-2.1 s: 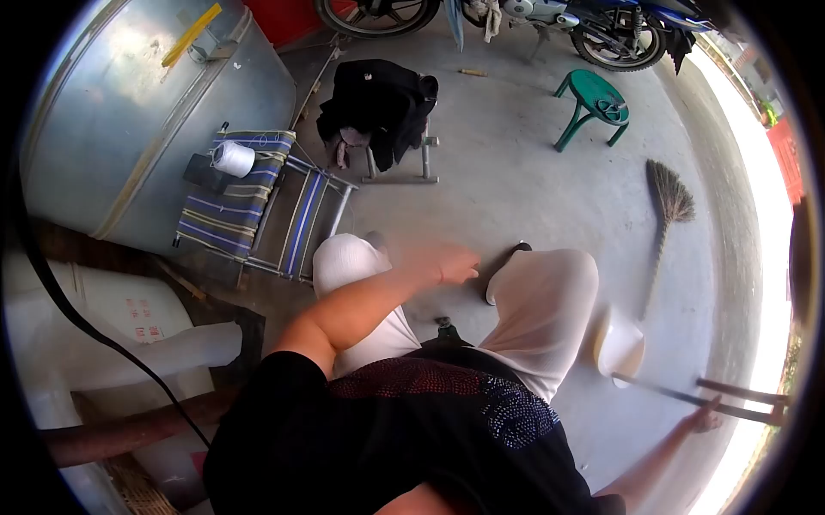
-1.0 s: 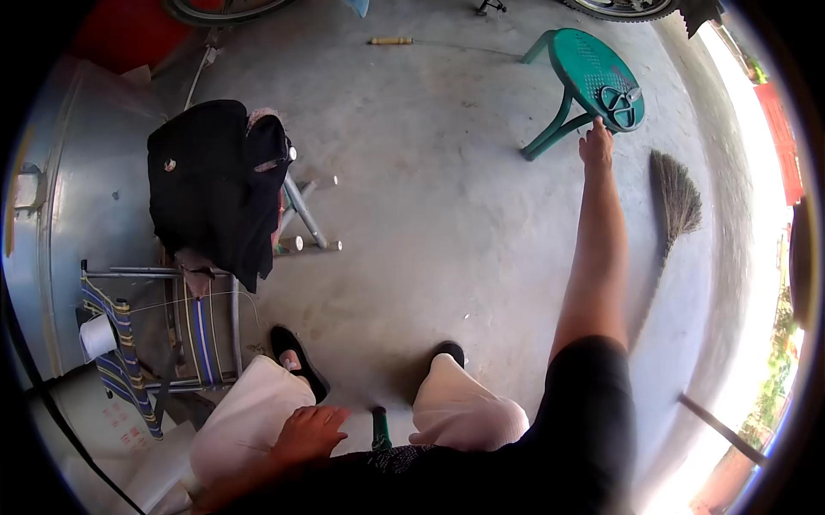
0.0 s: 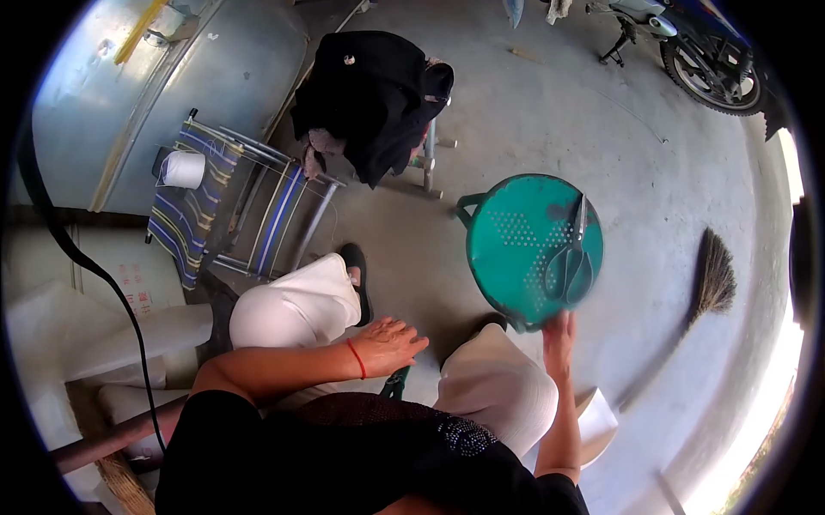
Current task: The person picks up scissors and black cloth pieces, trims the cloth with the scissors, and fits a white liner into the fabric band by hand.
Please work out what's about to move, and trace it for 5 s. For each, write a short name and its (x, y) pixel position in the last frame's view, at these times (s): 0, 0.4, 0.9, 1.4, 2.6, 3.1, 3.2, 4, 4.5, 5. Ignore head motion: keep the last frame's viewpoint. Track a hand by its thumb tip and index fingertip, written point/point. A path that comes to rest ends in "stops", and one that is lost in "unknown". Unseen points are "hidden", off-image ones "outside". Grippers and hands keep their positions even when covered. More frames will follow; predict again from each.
metal scissors: (572, 255) (571, 246) (586, 328) (542, 376) hidden hidden hidden hidden hidden hidden
large folded black cloth: (365, 97) (365, 97) (365, 97) (365, 97) (365, 97) (365, 97) (365, 97) (351, 75) (391, 19) (396, 2)
left hand: (411, 364)/(418, 344) (410, 378)/(419, 359) (347, 60)/(344, 48) (359, 65)/(359, 62) (329, 316)/(348, 294) (353, 334)/(378, 315) (337, 300)/(370, 288) (390, 347)/(383, 342) (389, 359)/(389, 344) (402, 378)/(403, 350)
right hand: (567, 312)/(565, 296) (568, 275)/(591, 259) (573, 340)/(594, 324) (532, 386)/(544, 383) (349, 341)/(346, 335) (329, 362)/(317, 349) (324, 319)/(319, 291) (372, 100)/(350, 59) (419, 29)/(419, 15) (487, 11)/outside

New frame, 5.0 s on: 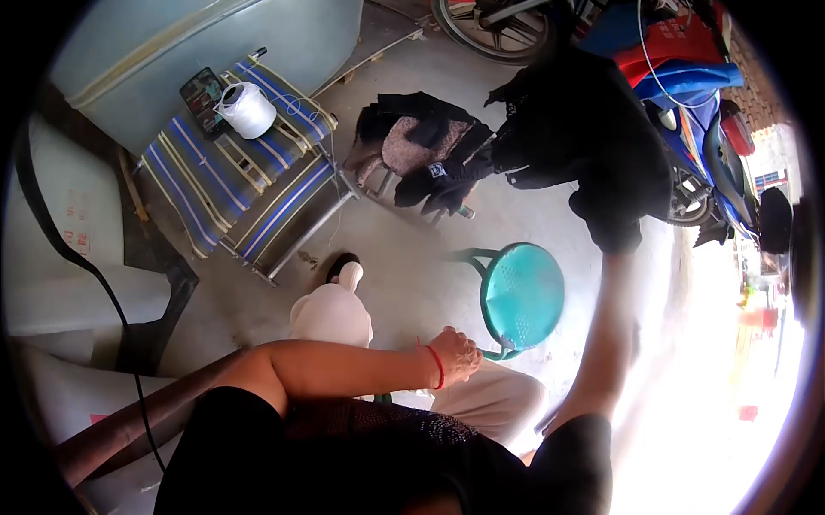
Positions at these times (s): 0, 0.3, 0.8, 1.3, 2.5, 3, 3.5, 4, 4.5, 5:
large folded black cloth: (586, 142) (624, 252) (602, 328) (567, 311) (535, 281) (540, 293) stops
small dark cloth piece: hidden hidden hidden hidden (491, 253) (503, 313) (411, 351) (400, 338) (474, 278) (478, 304)
black cloth piece: hidden hidden hidden hidden hidden hidden (433, 130) (440, 124) (525, 235) (514, 285)
left hand: (461, 378)/(464, 356) (514, 339)/(513, 325) (538, 363)/(544, 339) (542, 330)/(548, 314) (485, 246)/(488, 240) (495, 309)/(495, 301) (479, 371)/(471, 359) (455, 356)/(459, 351) (504, 290)/(479, 264) (484, 284)/(497, 281)
right hand: (633, 197)/(619, 174) (655, 304)/(652, 277) (603, 365)/(612, 346) (536, 341)/(550, 329) (503, 322)/(527, 292) (530, 333)/(527, 305) (482, 191)/(481, 186) (438, 128)/(438, 122) (568, 243)/(556, 232) (534, 312)/(531, 298)

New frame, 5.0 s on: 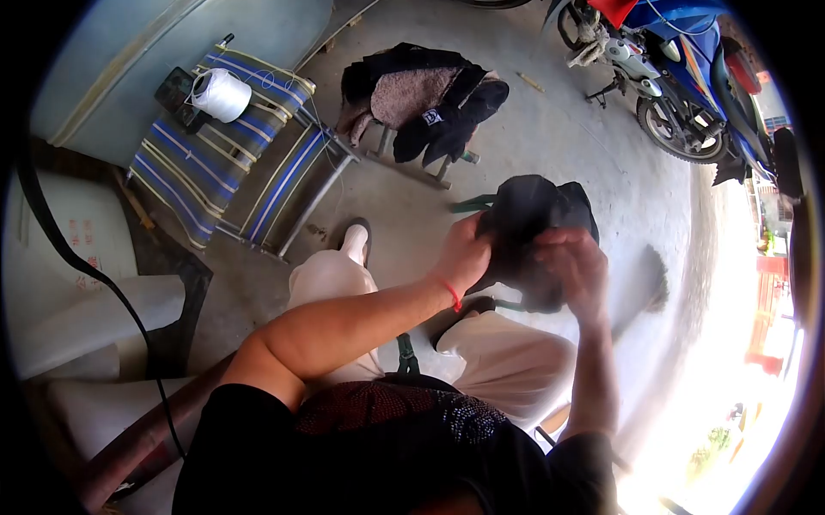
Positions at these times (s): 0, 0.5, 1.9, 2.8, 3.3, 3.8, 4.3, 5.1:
large folded black cloth: (571, 219) (571, 219) (571, 219) (571, 219) (571, 219) (571, 219) (571, 219) (553, 238)
small dark cloth piece: (490, 251) (505, 255) (499, 344) hidden hidden hidden hidden hidden
black cloth piece: (526, 225) (525, 267) (578, 259) (630, 223) (624, 229) (615, 229) (609, 230) hidden
left hand: (494, 228)/(508, 223) (525, 269)/(502, 208) (487, 326)/(508, 323) (558, 239)/(588, 228) (568, 256)/(586, 256) (537, 269)/(553, 267) (546, 268)/(564, 255) (525, 304)/(542, 305)
right hand: (553, 254)/(548, 238) (527, 271)/(528, 260) (591, 233)/(596, 223) (610, 203)/(613, 201) (613, 206)/(617, 204) (615, 208)/(617, 206) (611, 211)/(614, 205) (572, 283)/(584, 272)

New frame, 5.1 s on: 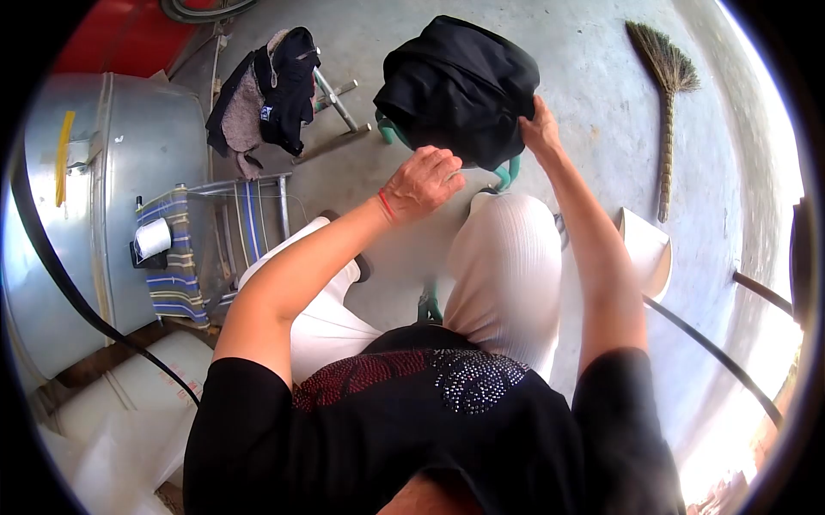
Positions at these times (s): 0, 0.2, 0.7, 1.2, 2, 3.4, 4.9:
black fabric band with logo: (268, 113) (268, 113) (268, 113) (268, 113) (268, 113) (268, 113) (317, 215)
left hand: (447, 186)/(465, 172) (422, 109)/(428, 72) (392, 235)/(393, 206) (406, 274)/(408, 254) (366, 261)/(365, 236) (351, 248)/(347, 226) (270, 334)/(242, 338)
right hand: (520, 115)/(527, 93) (526, 120)/(542, 99) (464, 140)/(440, 94) (144, 397)/(120, 439) (219, 99)/(209, 100) (242, 98)/(224, 100) (314, 266)/(295, 252)

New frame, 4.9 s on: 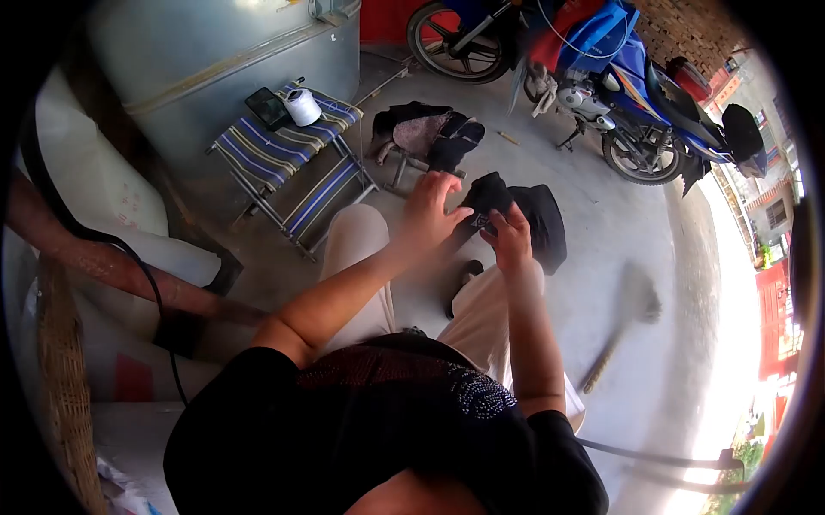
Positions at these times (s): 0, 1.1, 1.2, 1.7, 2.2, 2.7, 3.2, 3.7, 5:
black fabric band with logo: (485, 203) (456, 160) (455, 165) (455, 169) (459, 186) (464, 184) (465, 188) (468, 196) (444, 204)
left hand: (469, 208)/(459, 194) (457, 160)/(450, 160) (453, 160)/(445, 165) (449, 164)/(446, 165) (461, 185)/(453, 181) (447, 172)/(445, 176) (430, 159)/(415, 176) (431, 177)/(417, 185) (444, 176)/(422, 170)
right hand: (494, 212)/(492, 200) (458, 166)/(466, 146) (456, 170)/(464, 149) (456, 175)/(464, 155) (471, 167)/(466, 167) (507, 169)/(500, 170) (536, 182)/(526, 179) (543, 182)/(536, 181) (458, 184)/(461, 188)

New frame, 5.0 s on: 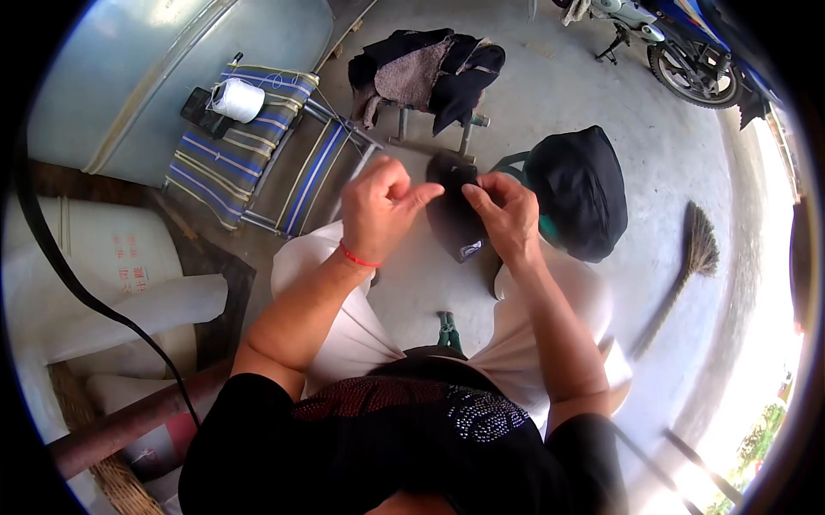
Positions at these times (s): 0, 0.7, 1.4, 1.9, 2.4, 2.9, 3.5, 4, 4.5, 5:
black fabric band with logo: (455, 206) (465, 178) (462, 188) (459, 195) (458, 197) (456, 200) (472, 193) (464, 205) (495, 194) (488, 217)
left hand: (441, 192)/(400, 190) (465, 196)/(461, 192) (460, 188)/(454, 195) (455, 188)/(454, 194) (455, 180)/(458, 195) (452, 175)/(455, 201) (466, 182)/(476, 191) (467, 183)/(468, 199) (489, 201)/(485, 194) (473, 205)/(478, 193)
right hand: (469, 188)/(476, 189) (471, 186)/(471, 187) (475, 186)/(468, 188) (472, 191)/(465, 196) (460, 195)/(461, 199) (473, 192)/(466, 198) (484, 188)/(475, 199) (486, 191)/(478, 200) (514, 191)/(520, 192) (504, 204)/(503, 197)

